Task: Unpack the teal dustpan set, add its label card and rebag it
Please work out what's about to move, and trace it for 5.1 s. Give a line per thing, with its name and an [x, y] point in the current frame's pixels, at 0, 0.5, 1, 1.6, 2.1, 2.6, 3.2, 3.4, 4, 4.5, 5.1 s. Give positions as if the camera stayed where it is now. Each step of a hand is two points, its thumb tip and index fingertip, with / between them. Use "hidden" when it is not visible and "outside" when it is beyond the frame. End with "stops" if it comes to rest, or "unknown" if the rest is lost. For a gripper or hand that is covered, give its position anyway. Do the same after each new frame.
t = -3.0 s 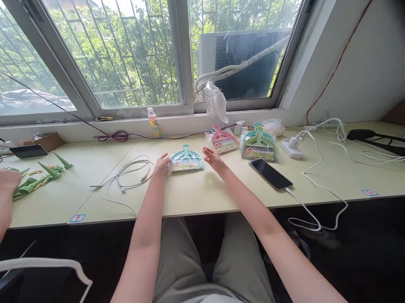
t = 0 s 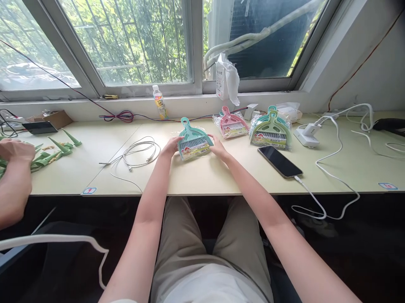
teal dustpan: [193, 141] [186, 126] [197, 130] [199, 134] [197, 135] [193, 146] [205, 132] [206, 132] [204, 131] [185, 134] [172, 122]
small teal brush: [193, 141] [186, 126] [197, 130] [200, 134] [198, 135] [193, 146] [206, 132] [206, 132] [205, 131] [185, 135] [174, 122]
colorful label card: [195, 151] [193, 135] [202, 141] [205, 141] [205, 142] [204, 149] [213, 136] [214, 136] [211, 136] [225, 151] [224, 153]
clear plastic bag: [193, 141] [185, 127] [197, 130] [200, 135] [201, 134] [193, 149] [205, 124] [150, 112] [159, 132] stops
right hand: [209, 149]/[206, 136] [206, 138]/[203, 139] [204, 138]/[207, 139] [205, 138]/[210, 135] [204, 139]/[207, 136] [203, 145]/[204, 141] [213, 132]/[217, 130] [215, 131]/[218, 130] [212, 135]/[216, 132] [224, 149]/[222, 146] [230, 127]/[232, 120]

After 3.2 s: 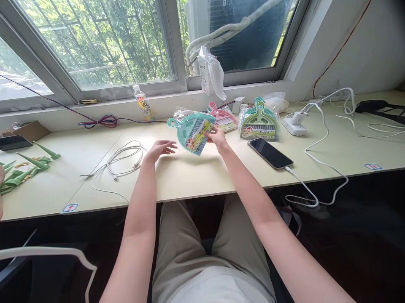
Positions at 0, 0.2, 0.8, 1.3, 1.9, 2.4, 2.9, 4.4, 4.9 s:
teal dustpan: [192, 132] [193, 132] [192, 131] [172, 137] [156, 124] [187, 131] [192, 132] [178, 148] [207, 152]
small teal brush: [193, 132] [194, 132] [192, 132] [172, 137] [157, 125] [187, 133] [194, 131] [212, 154] [208, 152]
colorful label card: [200, 136] [201, 136] [198, 136] [215, 150] [214, 152] hidden hidden hidden hidden
clear plastic bag: [188, 125] [130, 117] [140, 137] [137, 135] stops
left hand: [172, 143]/[173, 144] [143, 142]/[146, 139] [150, 131]/[145, 129] [155, 131]/[160, 133] [146, 129]/[145, 126] [186, 139]/[180, 132] [190, 140]/[187, 131] [164, 143]/[163, 147] [192, 150]/[193, 150]
right hand: [201, 132]/[205, 129] [202, 131]/[206, 128] [200, 135]/[203, 131] [214, 147]/[212, 145] [217, 125]/[219, 117] [189, 137]/[192, 131] [191, 137]/[194, 135] [209, 144]/[213, 142] [203, 144]/[204, 143]

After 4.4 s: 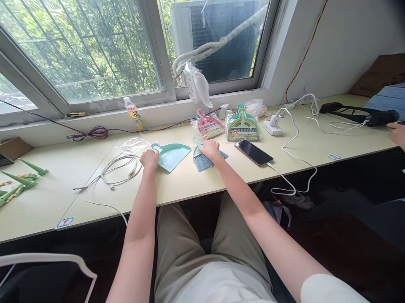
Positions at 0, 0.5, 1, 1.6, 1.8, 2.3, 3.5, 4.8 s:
teal dustpan: [171, 155] [199, 157] [196, 156] [194, 157] [193, 156] [186, 153] [166, 144] [180, 149]
small teal brush: [204, 157] [199, 157] [196, 156] [194, 157] [193, 155] [187, 153] [167, 144] [180, 148]
colorful label card: hidden hidden hidden hidden hidden hidden [186, 150] [188, 142]
left hand: [158, 151]/[156, 155] [185, 156]/[185, 155] [177, 152]/[183, 149] [178, 152]/[180, 150] [176, 152]/[179, 147] [171, 149]/[176, 145] [150, 147]/[155, 141] [185, 158]/[184, 142]
right hand: [200, 149]/[204, 147] [195, 149]/[195, 149] [188, 152]/[187, 151] [184, 154]/[183, 151] [184, 153]/[182, 151] [193, 140]/[193, 142] [192, 152]/[191, 149] [192, 144]/[192, 144]

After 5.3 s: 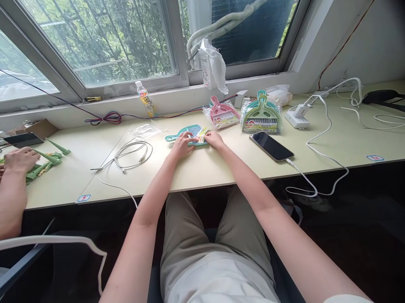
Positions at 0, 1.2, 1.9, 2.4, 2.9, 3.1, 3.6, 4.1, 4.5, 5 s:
left hand: [194, 146]/[198, 141] [204, 152]/[205, 149] [200, 151]/[200, 146] [204, 151]/[204, 150] [202, 151]/[203, 150] [202, 147]/[202, 146] [202, 145]/[201, 145] [202, 146]/[205, 143] stops
right hand: [205, 137]/[203, 139] [210, 133]/[210, 134] [209, 136]/[208, 135] [209, 134]/[211, 131] [208, 132]/[208, 132] [210, 131]/[210, 131] [207, 136]/[206, 134] stops

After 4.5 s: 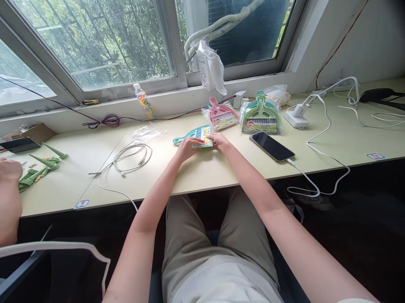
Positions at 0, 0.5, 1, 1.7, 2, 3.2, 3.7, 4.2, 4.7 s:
teal dustpan: [197, 137] [198, 138] [198, 138] [201, 134] [198, 132] [197, 132] [194, 134] [201, 125] [193, 126]
small teal brush: [197, 136] [198, 136] [198, 137] [201, 134] [198, 131] [197, 131] [194, 133] [201, 125] [193, 126]
colorful label card: [206, 136] [205, 135] [206, 136] [210, 132] [207, 129] [207, 129] [203, 132] [210, 127] [202, 129]
clear plastic bag: [146, 134] [146, 134] [146, 134] [163, 141] [169, 139] [157, 145] [160, 130] [177, 114] [175, 120]
left hand: [201, 148]/[205, 146] [201, 149]/[206, 145] [186, 131]/[188, 127] [162, 139]/[160, 138] [179, 142]/[174, 143] [174, 145]/[180, 145] [172, 138]/[178, 135] [156, 128]/[141, 124] [187, 134]/[192, 133]
right hand: [206, 137]/[205, 135] [205, 137]/[204, 136] [206, 139]/[205, 136] [208, 135]/[208, 132] [207, 133]/[207, 130] [206, 133]/[206, 129] [201, 136]/[202, 132] [207, 127]/[210, 126] [200, 127]/[204, 123]

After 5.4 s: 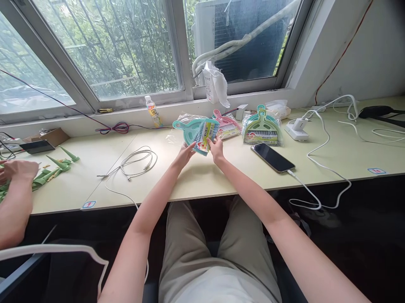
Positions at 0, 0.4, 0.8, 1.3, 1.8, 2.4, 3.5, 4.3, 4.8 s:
teal dustpan: [199, 134] [199, 133] [205, 132] [209, 132] [203, 129] [204, 132] stops
small teal brush: [199, 134] [200, 133] [205, 132] [209, 133] [204, 130] [205, 132] stops
colorful label card: [207, 136] [207, 138] [211, 142] stops
clear plastic bag: [189, 130] [190, 128] [197, 122] [202, 121] [195, 116] [197, 120] [203, 122] [200, 122] [201, 125]
left hand: [196, 141]/[196, 136] [203, 147]/[200, 140] [206, 150]/[199, 139] [207, 151]/[202, 141] [204, 148]/[196, 137] [208, 149]/[202, 140] [205, 150]/[202, 142] stops
right hand: [205, 137]/[209, 135] [206, 138]/[209, 136] [215, 130]/[212, 133] [221, 127]/[214, 131] [207, 135]/[209, 133] [207, 137]/[211, 132] [218, 127]/[212, 133] [218, 126]/[210, 129] [214, 129]/[211, 133]

